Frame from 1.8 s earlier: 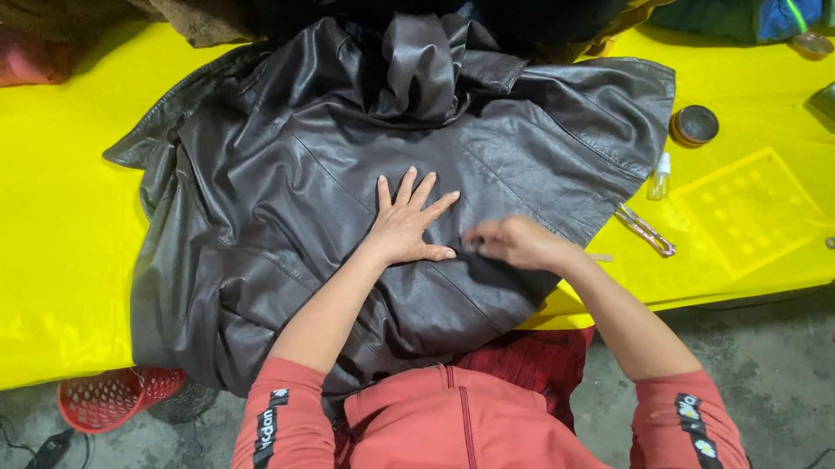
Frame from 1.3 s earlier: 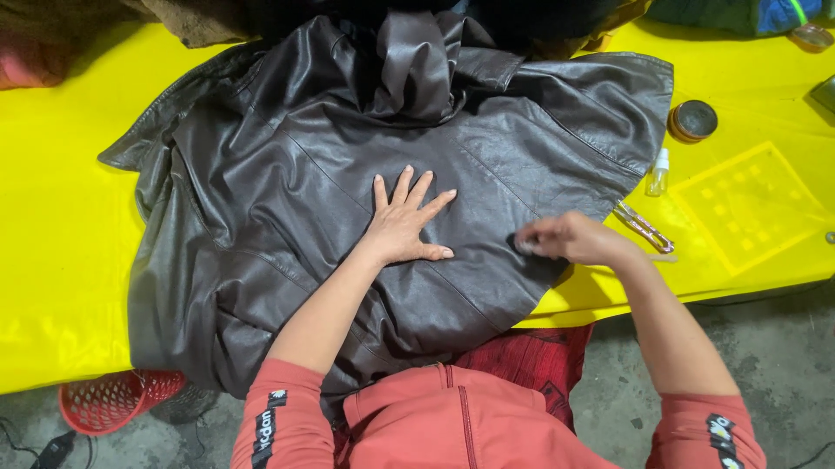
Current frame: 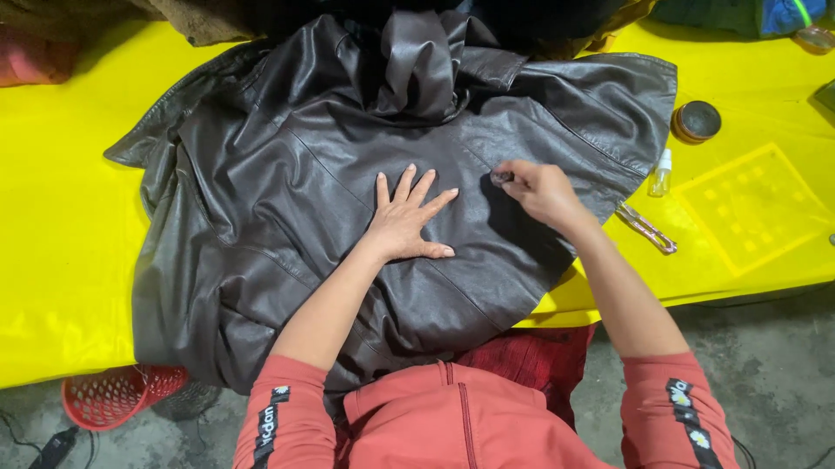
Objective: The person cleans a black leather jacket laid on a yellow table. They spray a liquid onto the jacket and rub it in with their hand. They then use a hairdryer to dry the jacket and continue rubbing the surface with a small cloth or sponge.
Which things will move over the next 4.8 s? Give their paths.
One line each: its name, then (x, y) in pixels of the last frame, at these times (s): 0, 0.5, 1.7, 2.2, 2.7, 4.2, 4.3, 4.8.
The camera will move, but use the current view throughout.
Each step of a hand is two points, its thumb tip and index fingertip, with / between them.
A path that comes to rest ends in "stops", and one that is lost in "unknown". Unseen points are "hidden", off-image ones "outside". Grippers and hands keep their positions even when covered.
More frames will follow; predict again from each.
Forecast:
wooden-handled dauber: (548, 199) (522, 200) (548, 233) (559, 225) (562, 231) (551, 267) (558, 265) (555, 281)
right hand: (505, 189)/(496, 171) (476, 189)/(471, 171) (488, 233)/(471, 222) (499, 219)/(487, 206) (498, 235)/(484, 224) (488, 287)/(472, 277) (498, 294)/(481, 286) (500, 324)/(483, 322)

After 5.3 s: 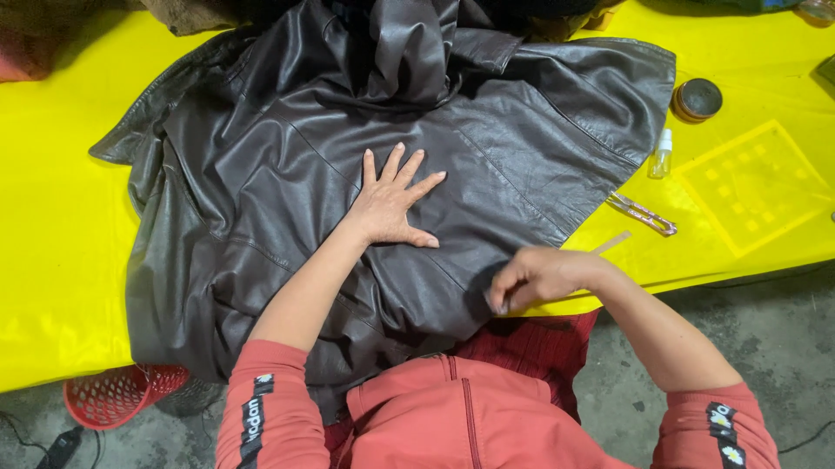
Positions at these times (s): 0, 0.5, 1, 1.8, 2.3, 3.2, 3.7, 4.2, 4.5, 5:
wooden-handled dauber: (561, 270) (581, 263) (596, 266) (613, 236) (564, 201) (577, 203) (542, 205) (547, 257) (548, 253) (541, 290)
left hand: (438, 248)/(442, 175) (464, 296)/(479, 211) (459, 301)/(477, 209) (457, 301)/(476, 210) (458, 300)/(478, 210) (465, 277)/(458, 189) (463, 280)/(451, 187) (460, 282)/(452, 185) (454, 282)/(461, 190) (449, 278)/(459, 186)
right hand: (504, 308)/(489, 308) (516, 286)/(495, 274) (532, 287)/(513, 279) (553, 235)/(538, 219) (502, 190)/(491, 173) (511, 210)/(497, 199) (475, 215)/(462, 204) (483, 279)/(466, 269) (487, 250)/(473, 230) (480, 301)/(464, 289)

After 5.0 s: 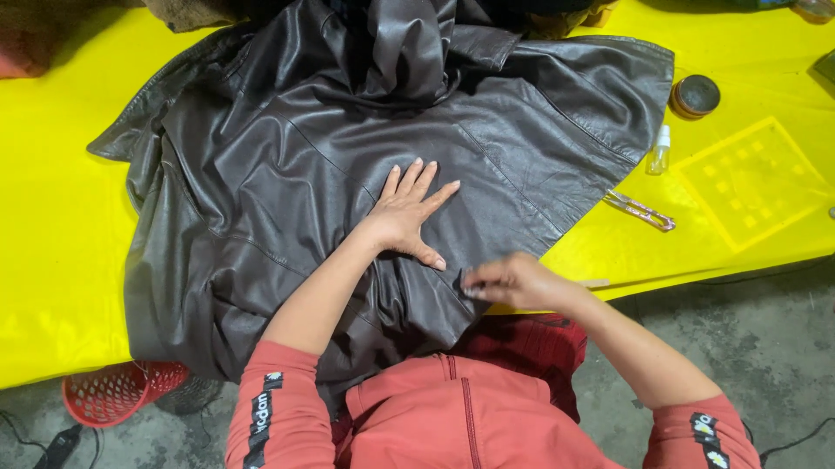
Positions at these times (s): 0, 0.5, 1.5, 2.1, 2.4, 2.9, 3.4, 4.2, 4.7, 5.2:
wooden-handled dauber: (538, 285) (547, 302) (573, 297) (559, 296) (556, 241) (529, 217) (516, 200) (646, 135) (733, 131) (726, 145)
right hand: (477, 297)/(461, 285) (489, 321)/(472, 309) (521, 278)/(515, 266) (498, 289)/(485, 271) (516, 220)/(511, 205) (490, 203)/(486, 185) (478, 188)/(474, 170) (604, 126)/(600, 104) (716, 98)/(715, 87) (671, 118)/(684, 106)

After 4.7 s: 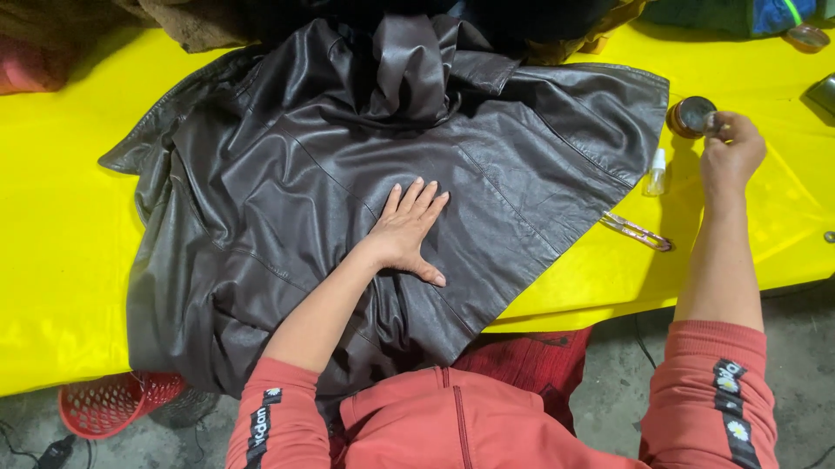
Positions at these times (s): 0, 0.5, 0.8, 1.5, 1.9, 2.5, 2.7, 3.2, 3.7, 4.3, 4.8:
small clear spray bottle: (656, 173) (656, 173) (656, 173) (557, 200) (544, 194) (514, 169) (513, 168) (553, 208) (561, 242) (505, 253) (500, 224)
left hand: (442, 288)/(446, 195) (442, 288)/(445, 195) (441, 289)/(446, 197) (448, 290)/(446, 197) (448, 291)/(446, 197) (447, 291)/(449, 199) (446, 290)/(452, 201) (444, 292)/(458, 205) (446, 293)/(457, 204) (456, 296)/(467, 206) (452, 302)/(464, 211)
right hand: (714, 125)/(712, 114) (670, 144)/(682, 132) (655, 175)/(672, 147) (545, 207)/(552, 153) (533, 201)/(535, 160) (501, 182)/(498, 149) (506, 175)/(502, 144) (535, 211)/(538, 177) (552, 246)/(547, 216) (492, 266)/(488, 231) (489, 229)/(491, 198)

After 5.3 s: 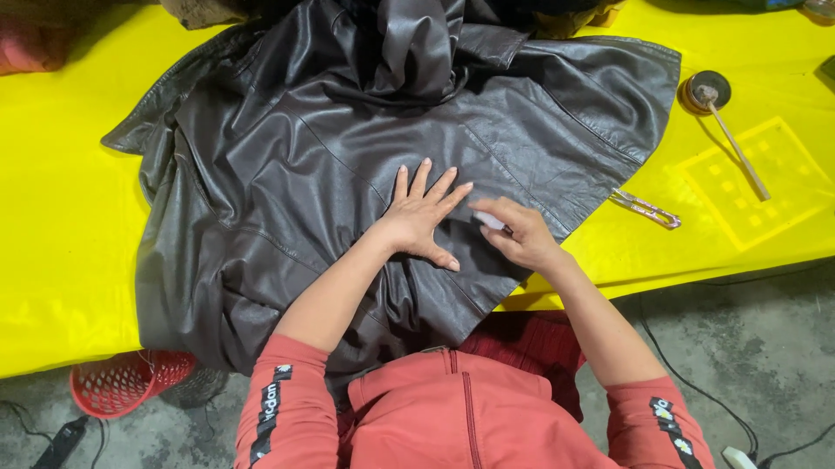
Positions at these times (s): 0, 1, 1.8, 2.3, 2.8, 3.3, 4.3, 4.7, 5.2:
small clear spray bottle: (493, 221) (552, 184) (576, 184) (517, 234) (553, 199) (545, 202) (562, 207) (556, 211) (669, 165)
left hand: (457, 275)/(468, 186) (484, 300)/(511, 244) (516, 299)/(541, 255) (467, 277)/(488, 196) (478, 293)/(502, 220) (473, 311)/(490, 241) (463, 306)/(480, 218) (462, 306)/(481, 219) (469, 312)/(489, 236)
right hand: (479, 228)/(467, 210) (543, 185)/(550, 163) (571, 178)/(576, 156) (502, 242)/(490, 230) (534, 208)/(539, 180) (510, 219)/(529, 181) (528, 227)/(553, 190) (526, 227)/(543, 190) (659, 161)/(673, 145)

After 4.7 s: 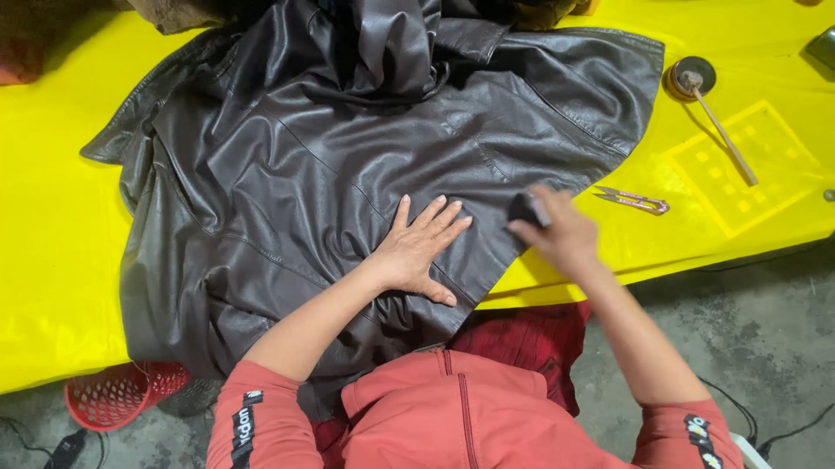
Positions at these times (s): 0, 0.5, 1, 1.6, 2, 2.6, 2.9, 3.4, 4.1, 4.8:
small clear spray bottle: (539, 211) (654, 159) (649, 176) stops
metal thread snips: (634, 201) (634, 201) (620, 202) (496, 289) (510, 290) (497, 311) (487, 272) (480, 280) (484, 261) (497, 248)
left hand: (452, 308)/(468, 220) (460, 314)/(476, 237) (486, 360)/(495, 340) (495, 382)/(466, 309) (491, 383)/(459, 298) (447, 267)/(447, 259) (443, 270)/(436, 257) stops
right hand: (514, 226)/(530, 188) (646, 154)/(660, 137) (611, 206)/(611, 196) (481, 314)/(474, 267) (495, 275)/(482, 267) (487, 293)/(477, 284) (484, 275)/(476, 247) (465, 289)/(461, 264) (453, 273)/(456, 253) (467, 250)/(471, 246)

